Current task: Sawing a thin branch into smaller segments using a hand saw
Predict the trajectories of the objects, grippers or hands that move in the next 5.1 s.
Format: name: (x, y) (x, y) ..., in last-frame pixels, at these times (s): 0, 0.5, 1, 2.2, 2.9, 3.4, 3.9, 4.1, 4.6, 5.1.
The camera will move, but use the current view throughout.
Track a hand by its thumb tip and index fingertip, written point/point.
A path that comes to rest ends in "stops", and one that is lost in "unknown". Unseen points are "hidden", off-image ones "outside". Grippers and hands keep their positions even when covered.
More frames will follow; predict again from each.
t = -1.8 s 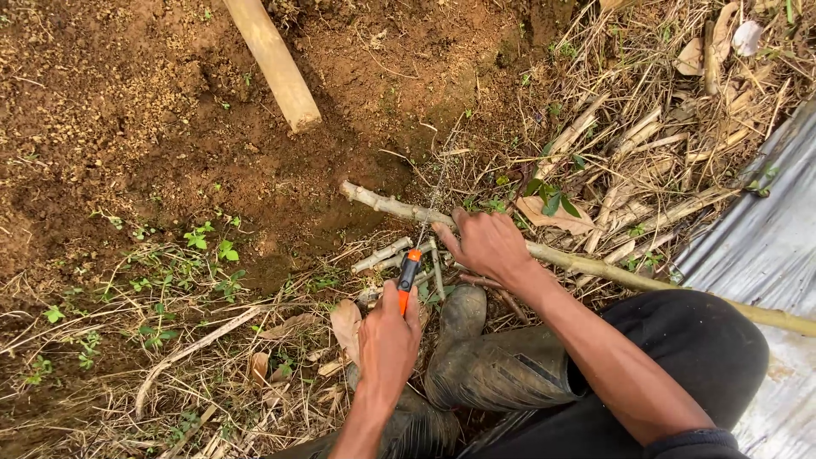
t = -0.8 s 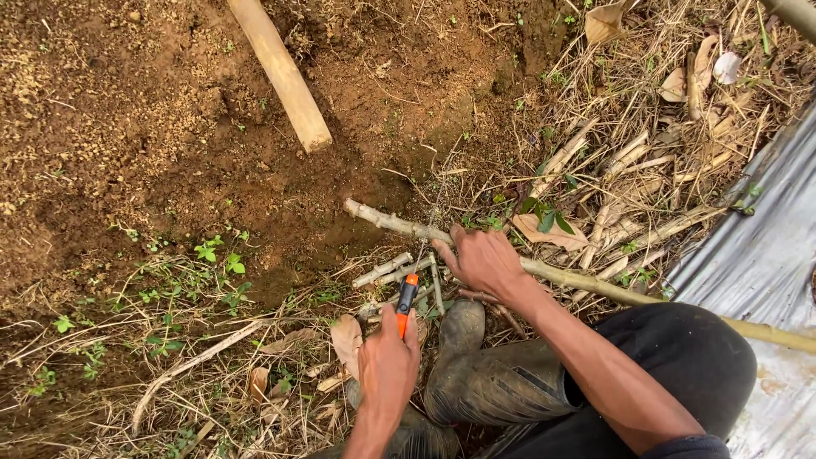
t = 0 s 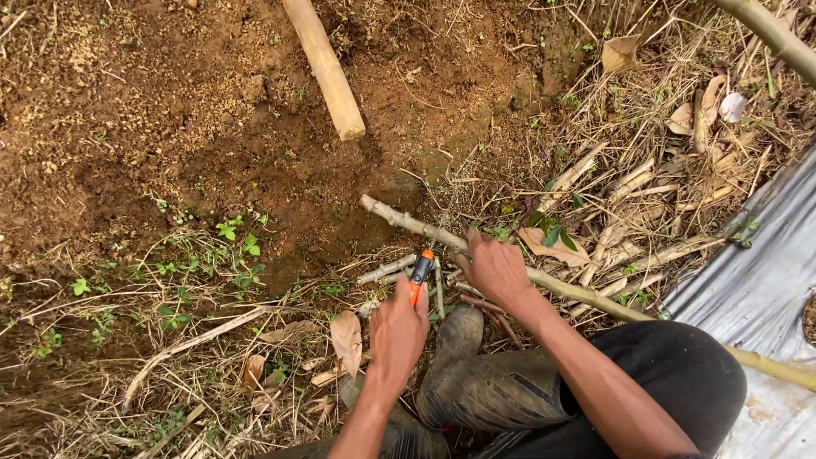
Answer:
folding hand saw with orange and black handle: (427, 255) (427, 262) (424, 274) (429, 270) (425, 273) (424, 282) (425, 275) (422, 292) (426, 260) (422, 256)
left hand: (419, 294)/(415, 293) (420, 298)/(413, 303) (417, 312)/(410, 312) (423, 309)/(414, 310) (423, 310)/(415, 314) (420, 329)/(414, 322) (418, 320)/(416, 317) (416, 337)/(407, 327) (421, 303)/(413, 294) (417, 296)/(404, 282)
right hand: (455, 252)/(471, 246) (486, 246)/(476, 254) (485, 249)/(478, 255) (483, 265)/(480, 279) (483, 264)/(480, 281) (475, 266)/(481, 273) (474, 281)/(474, 284) (480, 272)/(479, 278) (482, 243)/(485, 247) (453, 244)/(471, 239)

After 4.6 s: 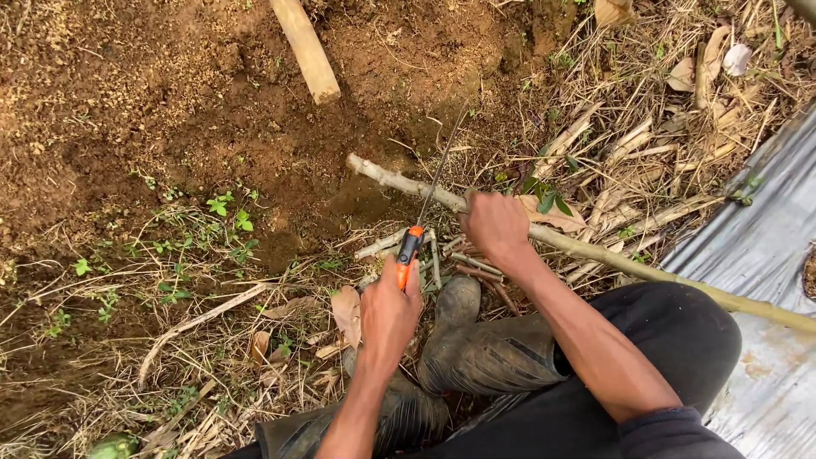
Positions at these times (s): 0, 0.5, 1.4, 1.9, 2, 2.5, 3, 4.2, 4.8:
folding hand saw with orange and black handle: (416, 232) (412, 228) (398, 213) (400, 184) (390, 178) (361, 227) (403, 251) (439, 242) (441, 241)
long thin pale branch: (587, 250) (589, 252) (638, 272) (639, 285) (629, 280) (568, 247) (543, 239) (556, 244) (565, 246)
left hand: (412, 274)/(405, 266) (408, 267)/(396, 256) (407, 246)/(401, 255) (434, 220)/(420, 218) (422, 216)/(410, 215) (361, 268)/(355, 260) (393, 292)/(388, 278) (430, 283)/(425, 269) (431, 281)/(425, 269)
right hand: (473, 214)/(476, 218) (442, 215)/(461, 210) (464, 239)/(468, 226) (468, 253)/(471, 220) (503, 253)/(508, 238) (442, 214)/(455, 216) (439, 213)/(453, 210) (457, 212)/(464, 214) (462, 219)/(475, 213)

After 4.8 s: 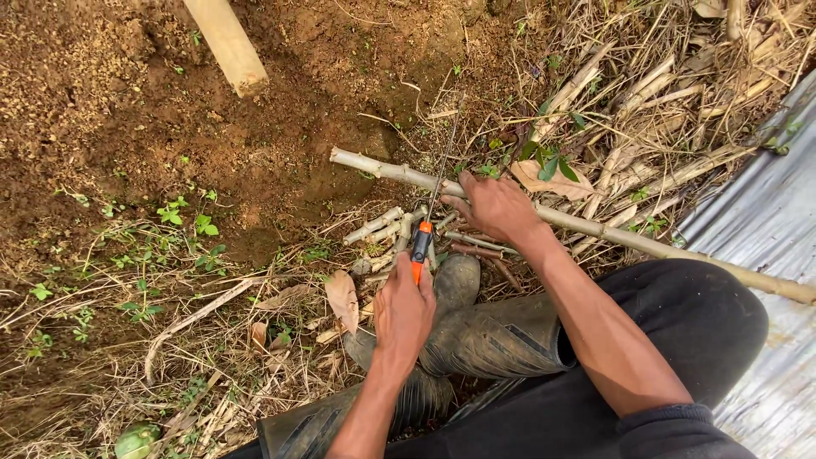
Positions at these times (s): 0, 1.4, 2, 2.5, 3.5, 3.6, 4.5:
folding hand saw with orange and black handle: (426, 227) (421, 235) (410, 252) (412, 252) (423, 199) (423, 195) (417, 227)
left hand: (418, 274)/(411, 259) (421, 279)/(404, 265) (406, 297)/(399, 297) (409, 296)/(398, 294) (417, 242)/(409, 231) (416, 245)/(409, 234) (414, 269)/(403, 257)
right hand: (449, 199)/(465, 188) (474, 184)/(471, 201) (470, 182)/(465, 195) (471, 183)/(466, 192) (462, 191)/(465, 196) stops

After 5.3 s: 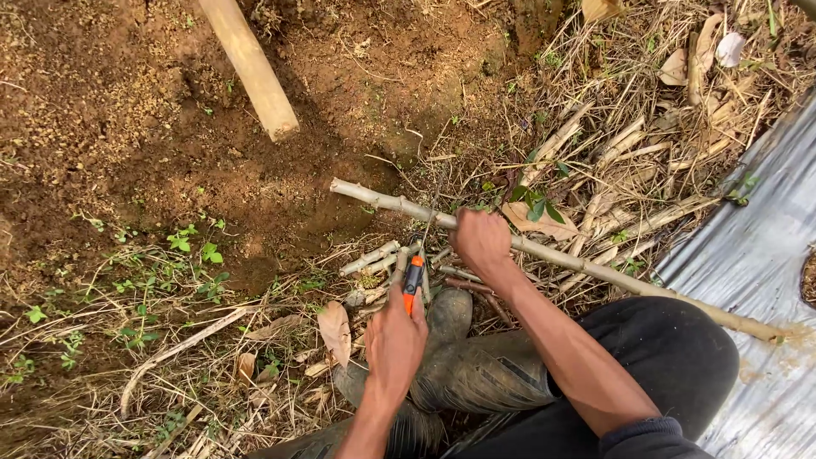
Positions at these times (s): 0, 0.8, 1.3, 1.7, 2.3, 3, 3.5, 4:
folding hand saw with orange and black handle: (417, 261) (420, 247) (424, 232) (424, 234) (423, 233) (418, 243) (412, 253) (411, 261)
left hand: (415, 299)/(400, 285) (418, 286)/(403, 271) (423, 272)/(410, 256) (421, 276)/(410, 261) (420, 272)/(409, 260) (415, 282)/(405, 272) (409, 294)/(401, 285) (409, 301)/(400, 288)
right hand: (472, 225)/(465, 232) (461, 236)/(462, 236) (462, 233)/(461, 233) (459, 232)/(463, 234) (458, 226)/(460, 221) (447, 224)/(460, 240) (439, 233)/(457, 250) (442, 238)/(460, 250)

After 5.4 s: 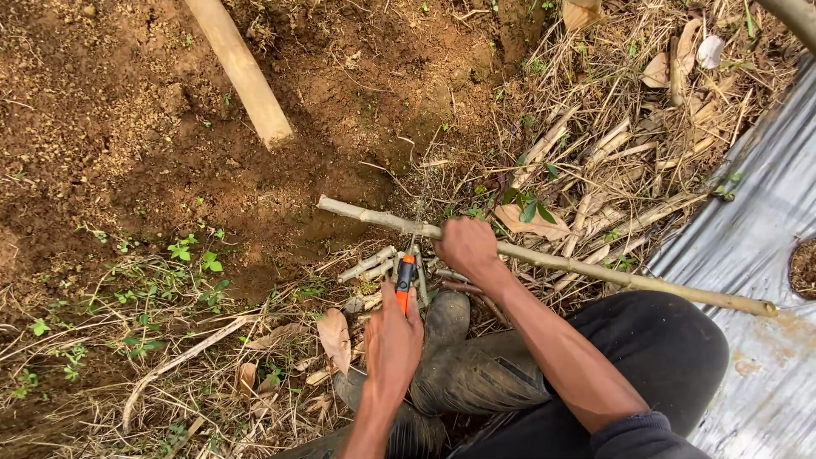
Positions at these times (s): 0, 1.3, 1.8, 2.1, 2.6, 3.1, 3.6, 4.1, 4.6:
folding hand saw with orange and black handle: (408, 259) (403, 282) (406, 278) (415, 245) (407, 273) (407, 279) (408, 289) (409, 273) (415, 249)
left hand: (409, 304)/(387, 284) (404, 336)/(392, 318) (406, 329)/(399, 315) (417, 284)/(405, 273) (406, 314)/(400, 303) (406, 329)/(401, 314) (408, 337)/(400, 323) (408, 321)/(404, 310) (417, 293)/(417, 289)
right hand: (442, 230)/(453, 249) (441, 242)/(454, 242) (454, 225)/(456, 242) (448, 219)/(455, 233) (445, 220)/(456, 238) stops

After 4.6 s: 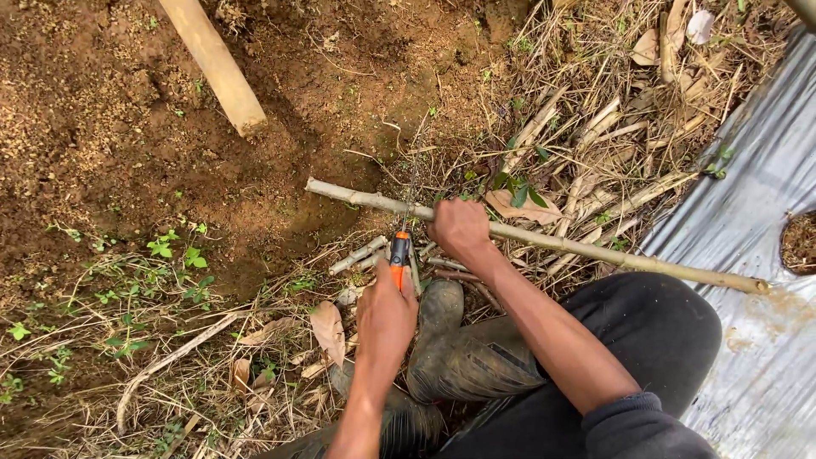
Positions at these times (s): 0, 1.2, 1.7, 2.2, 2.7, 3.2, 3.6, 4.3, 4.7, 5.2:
folding hand saw with orange and black handle: (402, 236) (397, 214) (388, 251) (384, 283) (392, 239) (394, 232) (394, 230) (390, 266) (393, 227) (396, 229)
left hand: (405, 281)/(405, 276) (399, 260)/(394, 246) (390, 302)/(382, 285) (387, 327)/(382, 330) (392, 281)/(385, 269) (395, 272)/(389, 263) (395, 275)/(383, 258) (390, 308)/(389, 301) (395, 274)/(386, 259) (396, 276)/(385, 262)
right hand: (435, 229)/(447, 227) (430, 224)/(442, 225) (422, 221)/(440, 229) (415, 224)/(442, 236) (422, 231)/(444, 240) (422, 230)/(441, 236) (436, 224)/(440, 217) stops

